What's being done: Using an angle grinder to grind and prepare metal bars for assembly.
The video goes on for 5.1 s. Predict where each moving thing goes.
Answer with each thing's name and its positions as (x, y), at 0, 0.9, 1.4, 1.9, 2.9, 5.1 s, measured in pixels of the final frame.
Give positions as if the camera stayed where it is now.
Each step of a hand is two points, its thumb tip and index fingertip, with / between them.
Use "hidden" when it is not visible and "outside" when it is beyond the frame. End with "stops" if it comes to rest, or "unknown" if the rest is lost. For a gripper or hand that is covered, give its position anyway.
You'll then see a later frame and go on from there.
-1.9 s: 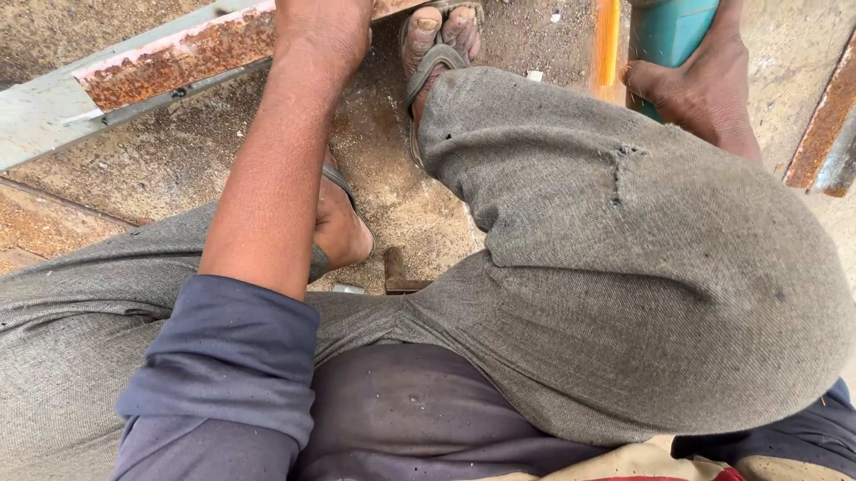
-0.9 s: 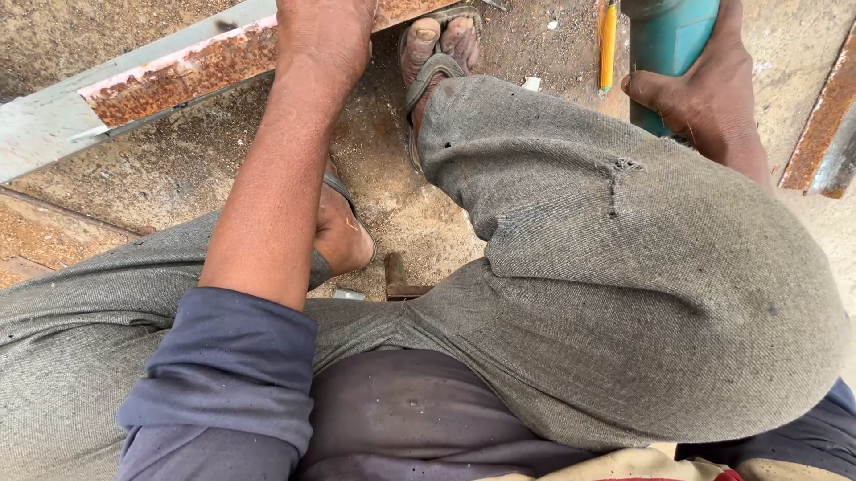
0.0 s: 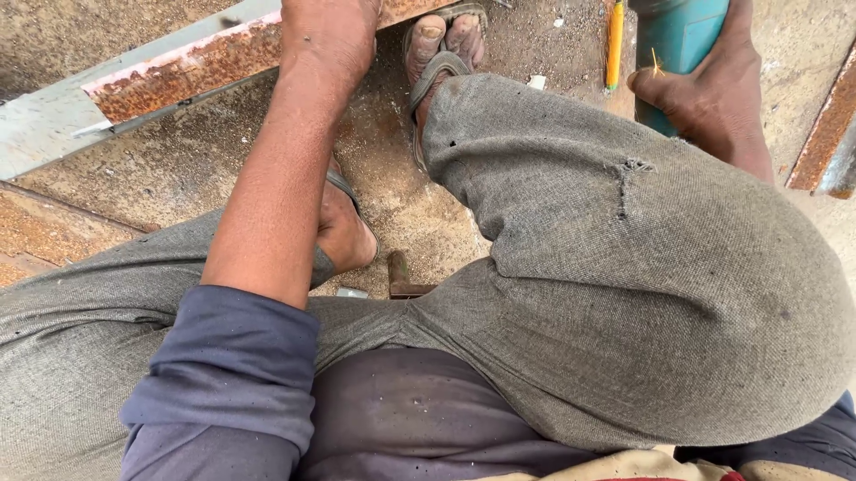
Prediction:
rusty angle iron bar with pink inner side: (254, 47) (257, 54) (261, 54) (264, 54) (273, 52) (273, 51)
left hand: (348, 17)/(360, 3) (349, 16)/outside (352, 19)/outside (355, 18)/outside (355, 25)/outside (358, 22)/(370, 2)
right hand: (640, 85)/outside (648, 81)/outside (641, 93)/outside (641, 92)/outside (641, 93)/(713, 2) (647, 86)/(706, 7)

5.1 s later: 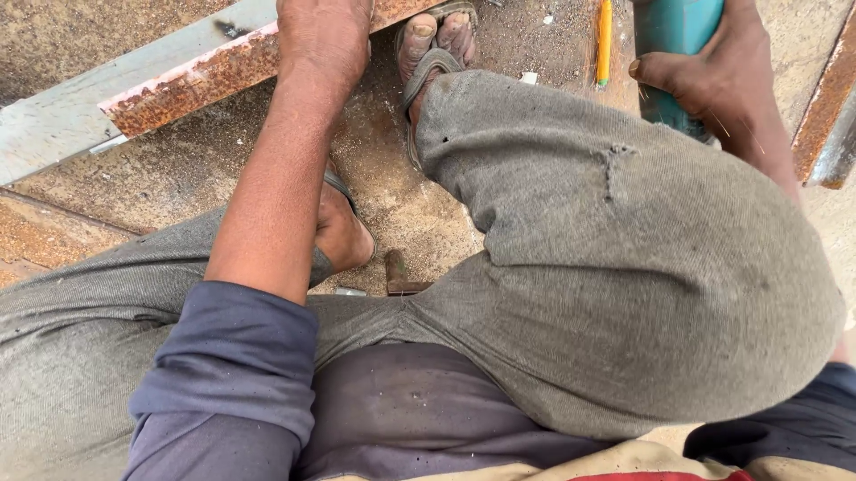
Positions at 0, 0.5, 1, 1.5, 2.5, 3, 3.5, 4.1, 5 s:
teal angle grinder with green disc: (675, 29) (702, 24) (695, 18) (692, 14) outside (768, 169) (829, 304) outside (664, 148)
rusty angle iron bar with pink inner side: (261, 56) (261, 59) (270, 66) (270, 66) (288, 63) (326, 57) (224, 63) (326, 35) (203, 87)
left hand: (345, 23)/(357, 2) (341, 10)/outside (342, 20)/outside (343, 24)/outside (357, 16)/outside (353, 31)/(359, 10) (327, 34)/outside (312, 93)/(279, 46) (346, 102)/(333, 48)
right hand: (640, 80)/outside (653, 72)/outside (652, 64)/outside (652, 61)/outside (656, 37)/outside unknown

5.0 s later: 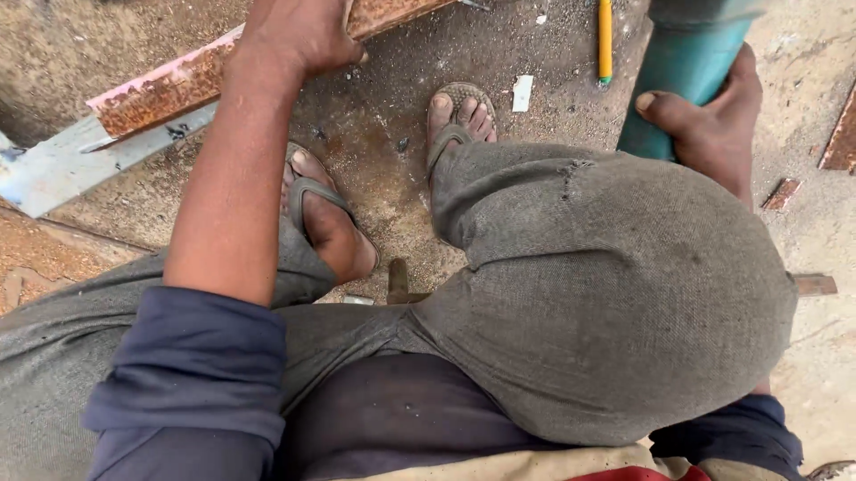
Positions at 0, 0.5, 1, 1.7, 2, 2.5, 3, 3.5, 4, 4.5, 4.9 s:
teal angle grinder with green disc: (689, 60) (667, 54) (667, 61) (843, 97) (809, 73) (699, 31) (700, 33) (669, 34) (659, 34) (650, 35) (656, 3)
rusty angle iron bar with pink inner side: (234, 64) (241, 61) (253, 59) outside outside (315, 30) (296, 5) (313, 10) (314, 9) (315, 13) (337, 3)
left hand: (362, 66)/(345, 14) (351, 50)/(336, 8) (346, 50)/outside (303, 9)/outside outside (312, 79)/(273, 34) (337, 20)/outside (347, 30)/outside (343, 28)/outside (346, 31)/outside (346, 34)/outside
right hand: (654, 107)/(697, 45) (629, 103)/(680, 30) (630, 108)/(681, 43) (836, 145)/(771, 74) (770, 118)/(775, 65) (653, 111)/(743, 14) (653, 84)/outside (649, 80)/(711, 13) (649, 77)/(708, 9) (641, 88)/(709, 7) (640, 80)/outside

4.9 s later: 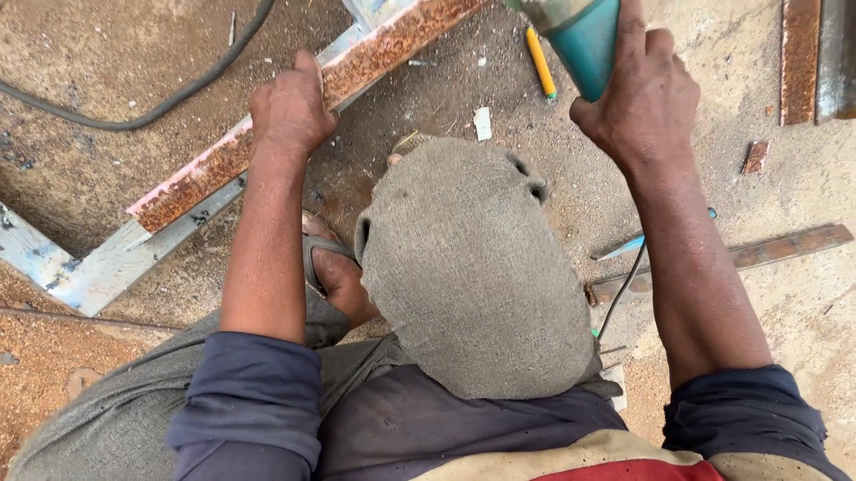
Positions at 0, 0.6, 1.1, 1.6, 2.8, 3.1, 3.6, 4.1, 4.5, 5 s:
teal angle grinder with green disc: (583, 40) (578, 25) (581, 40) (586, 44) (592, 69) (590, 69) (590, 68) (596, 69) stops
rusty angle iron bar with pink inner side: (314, 96) (313, 95) (319, 96) (313, 90) (297, 97) stops
right hand: (590, 105)/outside (590, 111)/(636, 2) (592, 108)/outside (593, 108)/(642, 4) (591, 114)/(633, 35) (590, 113)/(632, 37) (591, 111)/(629, 45) stops

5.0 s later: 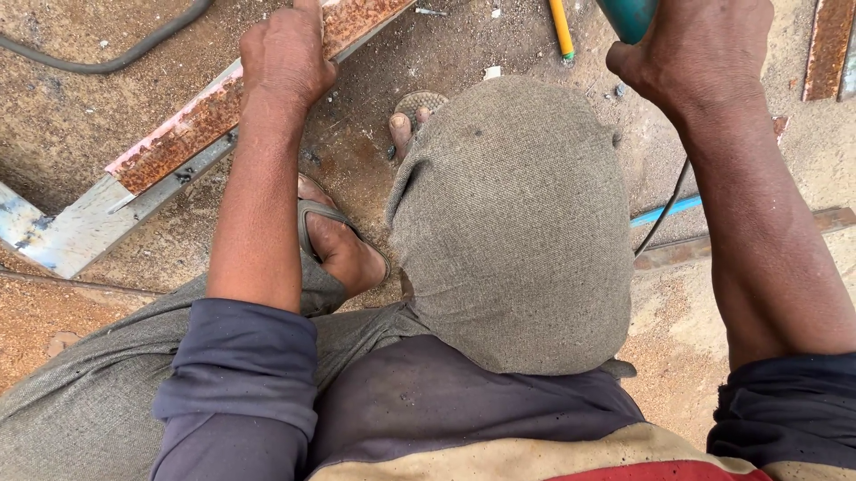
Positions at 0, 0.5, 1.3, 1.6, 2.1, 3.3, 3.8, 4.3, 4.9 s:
teal angle grinder with green disc: (629, 16) (631, 16) (706, 46) (741, 66) (799, 105) (808, 69) (772, 43) (738, 17) (733, 76)
rusty angle iron bar with pink inner side: (294, 56) (293, 57) (311, 64) (312, 79) hidden (302, 23) (302, 23) (302, 23) (288, 29)
left hand: (323, 63)/(305, 14) (320, 61)/(303, 13) (339, 85)/(304, 23) (346, 98)/(310, 57) outside/(853, 138) outside unknown
right hand: (628, 56)/outside (631, 56)/outside (659, 84)/(711, 14) (787, 66)/(713, 47) outside/(822, 56) (700, 94)/(732, 83) unknown

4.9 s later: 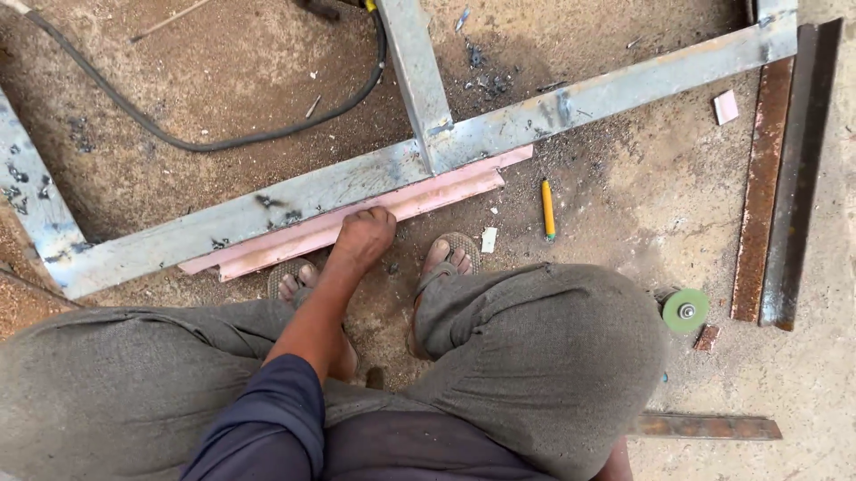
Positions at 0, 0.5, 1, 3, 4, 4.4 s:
teal angle grinder with green disc: (679, 314) (630, 310) hidden outside stops
rusty angle iron bar with pink inner side: (361, 216) (422, 177) (619, 83) (552, 50) (555, 30) (551, 22)
left hand: (377, 224)/(376, 214) (385, 203)/(390, 194) unknown
right hand: (551, 361)/(559, 344) (567, 290)/(569, 275) outside (627, 7)/(606, 11) outside/(591, 7) outside/(583, 13)

